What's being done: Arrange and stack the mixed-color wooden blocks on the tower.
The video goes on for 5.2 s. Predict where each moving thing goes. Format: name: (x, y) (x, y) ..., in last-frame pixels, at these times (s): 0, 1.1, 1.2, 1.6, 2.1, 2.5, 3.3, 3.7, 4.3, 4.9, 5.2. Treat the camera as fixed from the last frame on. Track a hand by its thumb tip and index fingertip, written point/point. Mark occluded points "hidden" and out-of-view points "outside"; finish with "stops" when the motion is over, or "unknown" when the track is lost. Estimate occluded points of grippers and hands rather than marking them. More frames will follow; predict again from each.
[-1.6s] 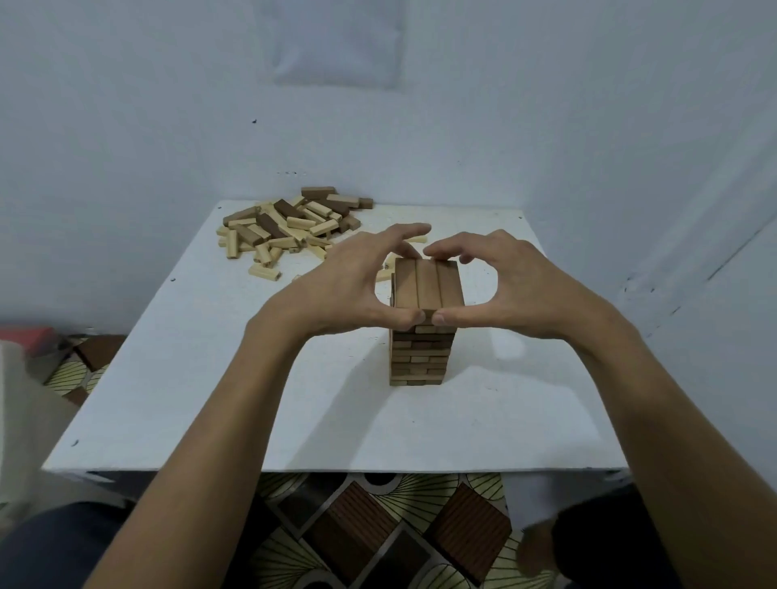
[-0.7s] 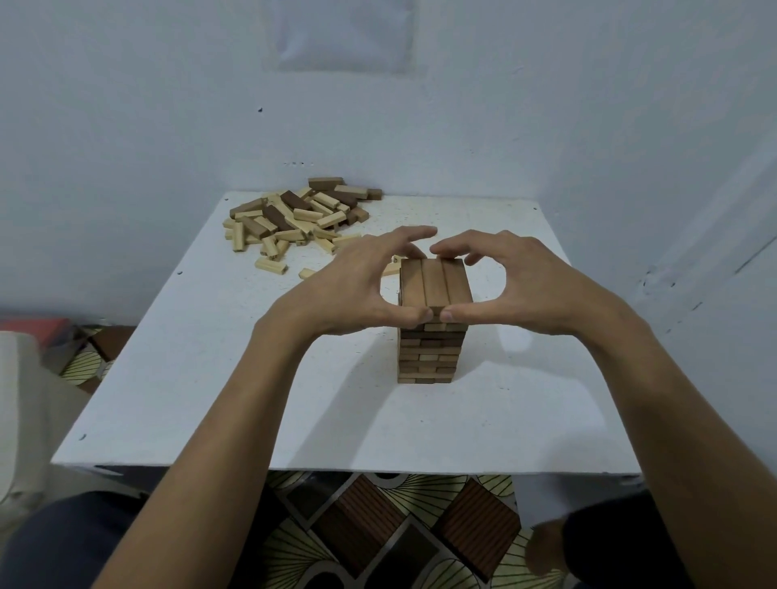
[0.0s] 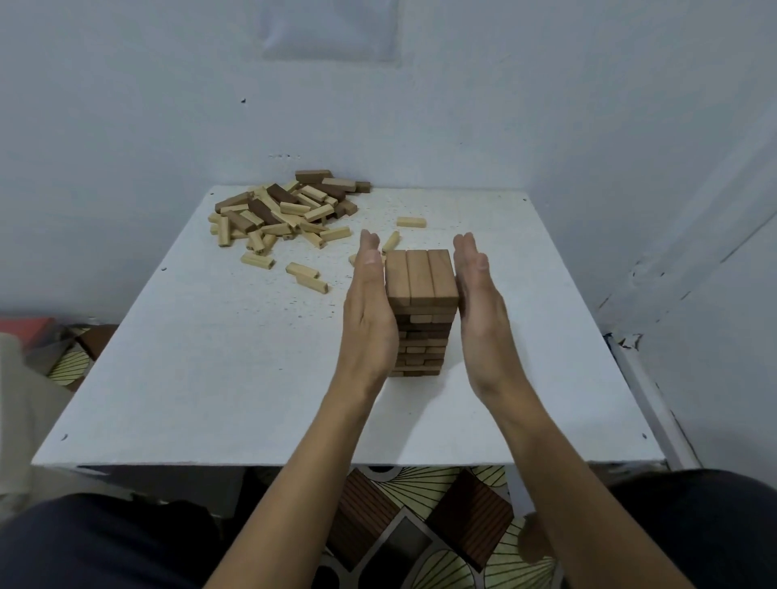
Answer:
left hand: (372, 250)/(369, 229) (428, 329)/(384, 216) (423, 324)/(383, 215) (416, 315)/(382, 212) (418, 313)/(386, 210) (417, 311)/(390, 211) (409, 327)/(381, 224) (410, 326)/(382, 223) (363, 351)/(340, 273) (266, 356)/(264, 324) (222, 269)/(226, 255)
right hand: (473, 257)/(460, 233) (440, 325)/(448, 234) (439, 327)/(438, 240) (435, 319)/(428, 263) (433, 316)/(429, 264) (431, 315)/(428, 264) (433, 326)/(426, 266) (432, 326)/(426, 269) (485, 337)/(481, 319) (289, 361)/(277, 342) (258, 236)/(255, 223)

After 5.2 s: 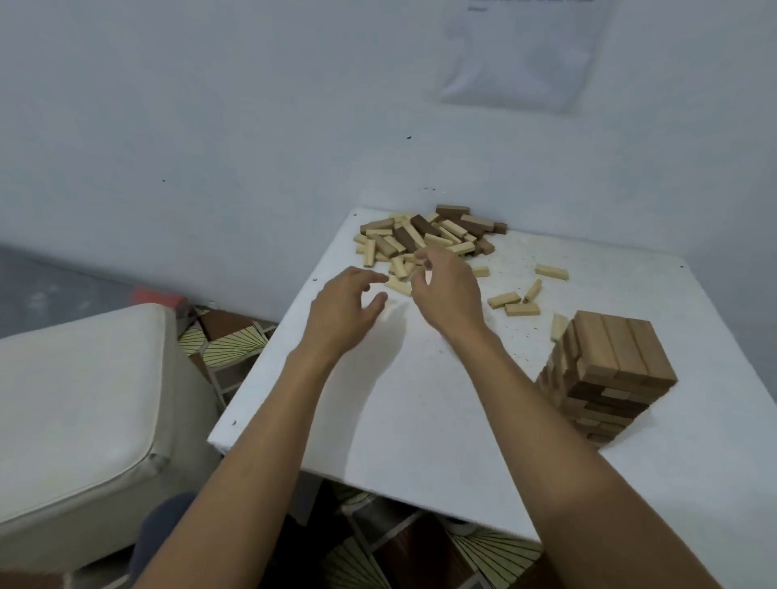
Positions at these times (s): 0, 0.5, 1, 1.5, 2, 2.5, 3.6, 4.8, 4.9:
set of two dark blocks and one light wooden block: hidden hidden hidden hidden (392, 239) (394, 244) (391, 344) (394, 372) (396, 376)
left hand: (384, 293)/(387, 280) (391, 246)/(384, 240) (390, 251)/(384, 236) (387, 250)/(385, 230) (380, 250)/(376, 228) (379, 258)/(375, 239) (398, 373)/(382, 325) (393, 392)/(386, 343) (398, 397)/(386, 348)
right hand: (423, 268)/(418, 254) (401, 234)/(411, 227) (401, 237)/(415, 234) (401, 232)/(416, 232) (403, 243)/(416, 247) (412, 250)/(421, 250) (404, 349)/(398, 333) (403, 393)/(396, 349) (406, 398)/(397, 353)

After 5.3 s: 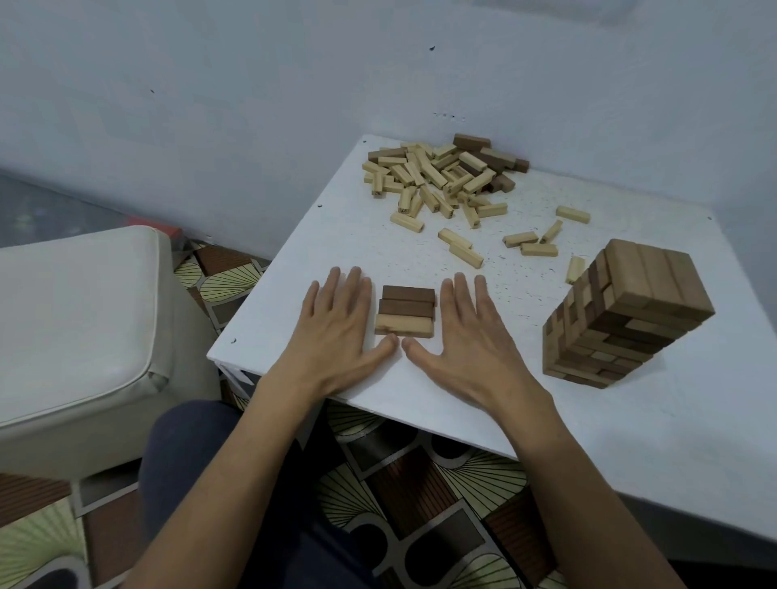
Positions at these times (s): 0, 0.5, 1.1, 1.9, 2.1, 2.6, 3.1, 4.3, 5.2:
left hand: (396, 333)/(366, 272) (399, 331)/(374, 274) (404, 341)/(391, 264) (399, 341)/(405, 273) (401, 340)/(409, 272) (404, 345)/(412, 276) (446, 351)/(383, 274) (403, 337)/(377, 275) (402, 333)/(380, 275)
right hand: (404, 335)/(449, 274) (404, 331)/(443, 281) (430, 327)/(429, 299) (417, 343)/(417, 293) (417, 343)/(415, 291) (419, 346)/(412, 294) (445, 316)/(423, 287) (417, 336)/(450, 285) (414, 336)/(450, 286)

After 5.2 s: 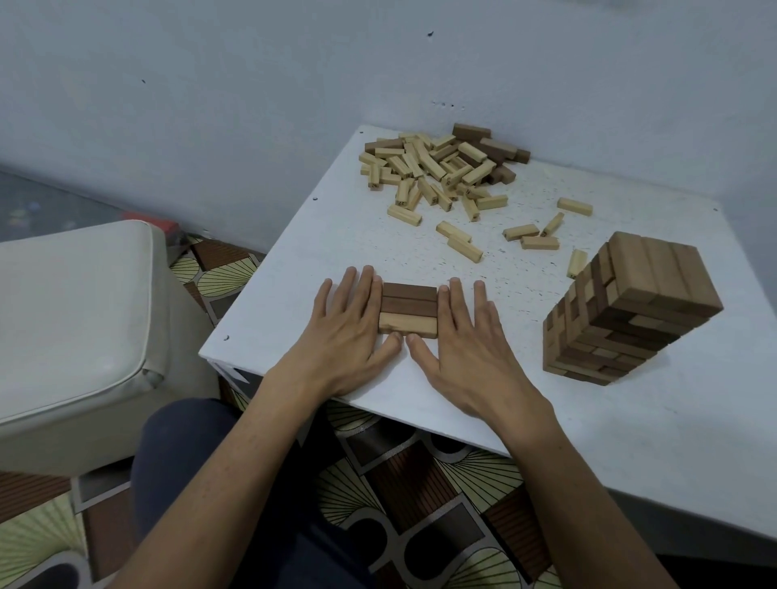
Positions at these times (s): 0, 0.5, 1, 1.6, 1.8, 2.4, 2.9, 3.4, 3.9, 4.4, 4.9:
set of two dark blocks and one light wooden block: (409, 308) (410, 309) (409, 310) (472, 250) (588, 242) (688, 254) (680, 254) (676, 258) (668, 259) stops
left hand: (399, 330)/(377, 270) (392, 333)/(384, 247) (393, 333)/(391, 243) (439, 290)/(455, 132) (551, 280)/(574, 127) (669, 281)/(681, 158) (662, 282)/(669, 161) (670, 285)/(664, 167) (649, 304)/(666, 173) (669, 307)/(673, 168) (656, 223)/(617, 196)
right hand: (411, 332)/(448, 281) (422, 334)/(441, 256) (424, 337)/(427, 260) (494, 292)/(500, 150) (613, 287)/(631, 133) (716, 297)/(744, 165) (707, 295)/(734, 165) (707, 295)/(731, 172) (711, 304)/(732, 184) (703, 308)/(738, 184) outside/(719, 226)

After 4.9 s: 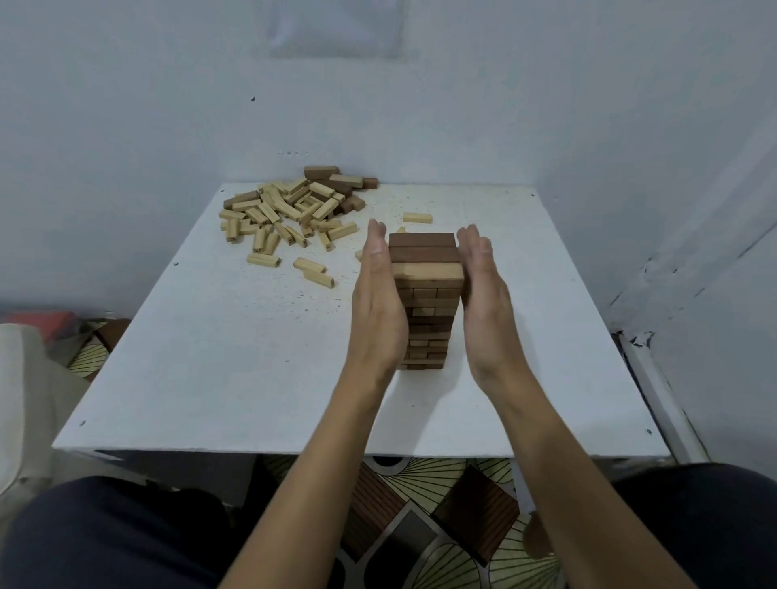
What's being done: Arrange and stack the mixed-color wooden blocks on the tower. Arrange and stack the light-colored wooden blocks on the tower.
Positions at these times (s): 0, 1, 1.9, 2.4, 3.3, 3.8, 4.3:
left hand: (379, 239)/(379, 217) (428, 254)/(381, 214) (420, 298)/(385, 198) (420, 297)/(388, 199) (376, 296)/(416, 286) (372, 296)/(421, 289) (375, 292)/(368, 265)
right hand: (476, 238)/(463, 224) (443, 260)/(468, 220) (443, 299)/(433, 244) (438, 300)/(432, 247) (458, 299)/(431, 291) (460, 304)/(435, 288) (489, 295)/(470, 271)

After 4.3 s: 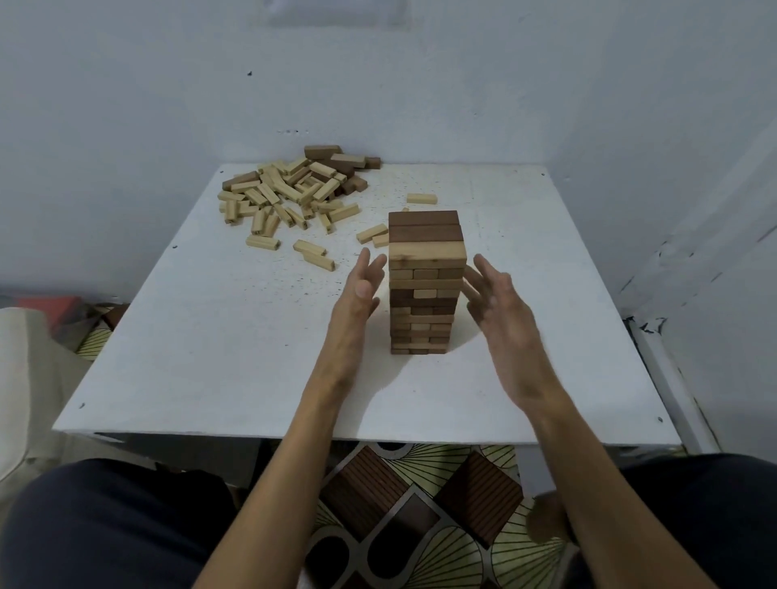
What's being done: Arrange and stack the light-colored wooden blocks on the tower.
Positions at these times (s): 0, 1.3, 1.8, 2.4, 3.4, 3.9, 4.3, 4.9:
light brown wooden block: (239, 180) hidden (247, 177) (251, 176) (252, 174) (250, 173) (240, 165) (216, 270)
pair of dark and tan wooden blocks: (347, 163) hidden (352, 162) (351, 161) (356, 164) (356, 163) (313, 148) (272, 270)
left hand: (373, 272)/(368, 246) (233, 156)/(242, 153) (237, 175)/(249, 170) (241, 172)/(248, 166) (242, 171)/(249, 165) (238, 172)/(247, 161) (244, 155)/(242, 150) (221, 256)/(218, 254)
right hand: (494, 275)/(475, 252) (310, 137)/(310, 132) (342, 167)/(343, 167) (339, 163)/(342, 149) (347, 158)/(348, 153) (343, 160)/(352, 158) (311, 151)/(308, 149) (264, 280)/(251, 259)

